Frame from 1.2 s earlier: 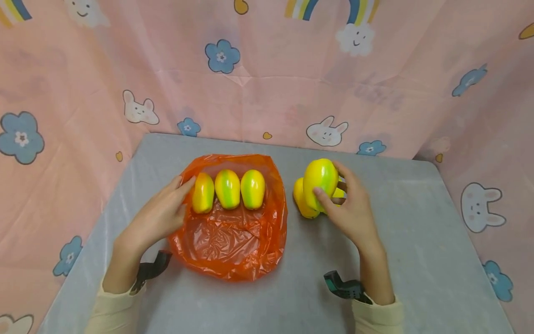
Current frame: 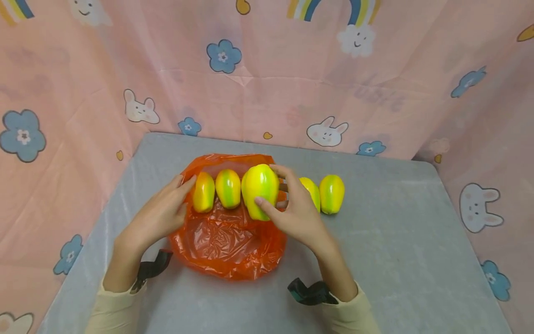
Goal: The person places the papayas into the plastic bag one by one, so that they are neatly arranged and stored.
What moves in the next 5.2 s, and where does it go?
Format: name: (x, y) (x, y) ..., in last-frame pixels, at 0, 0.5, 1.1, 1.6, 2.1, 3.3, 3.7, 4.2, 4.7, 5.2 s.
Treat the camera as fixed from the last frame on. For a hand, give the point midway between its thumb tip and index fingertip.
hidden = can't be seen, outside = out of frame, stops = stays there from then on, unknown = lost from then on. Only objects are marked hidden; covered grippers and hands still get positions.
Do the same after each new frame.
yellow-green papaya: (261, 192) (236, 202) (217, 218) (210, 225) (208, 231) (203, 236) (198, 236) stops
right hand: (270, 184) (245, 193) (223, 207) (217, 214) (215, 221) (212, 223) (218, 217) (243, 206) (290, 187) (322, 177)

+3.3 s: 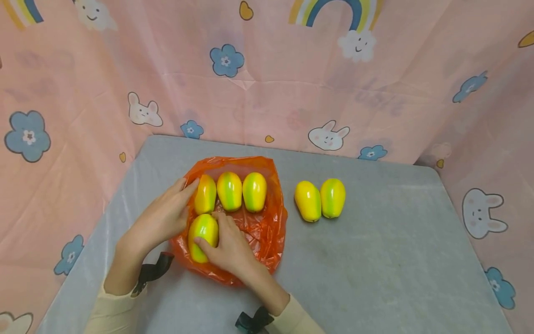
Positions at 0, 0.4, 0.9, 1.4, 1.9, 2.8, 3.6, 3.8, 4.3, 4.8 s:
right hand: (213, 225) (219, 219) (243, 208) (291, 190) (323, 180) (340, 182) (338, 185) (338, 187) (341, 187) (345, 186)

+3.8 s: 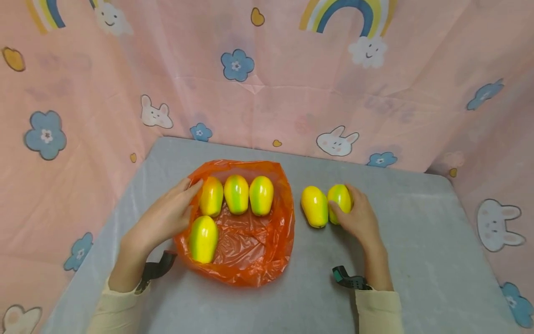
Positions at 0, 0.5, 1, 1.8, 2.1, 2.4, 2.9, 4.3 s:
yellow-green papaya: (340, 203) (341, 203) (344, 201) (345, 197) (332, 193) (322, 193) (297, 196) (236, 232)
right hand: (346, 193) (348, 194) (353, 193) (353, 188) (342, 186) (332, 186) (307, 191) (243, 223)

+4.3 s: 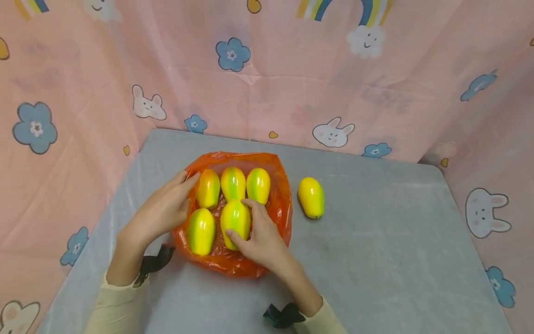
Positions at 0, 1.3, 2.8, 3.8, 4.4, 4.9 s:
right hand: (242, 216) (235, 221) (311, 181) (315, 188) (316, 190) (318, 192)

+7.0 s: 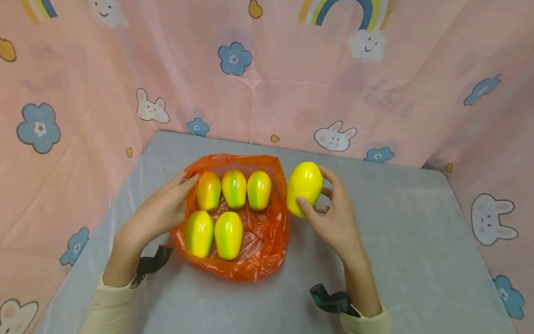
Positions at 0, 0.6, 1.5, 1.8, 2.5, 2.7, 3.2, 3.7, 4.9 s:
yellow papaya: (305, 188) (278, 198) (256, 219) (256, 221) (254, 230) stops
right hand: (314, 184) (286, 192) (261, 213) (262, 216) (260, 223) (261, 224) (260, 221) (259, 221) (264, 216)

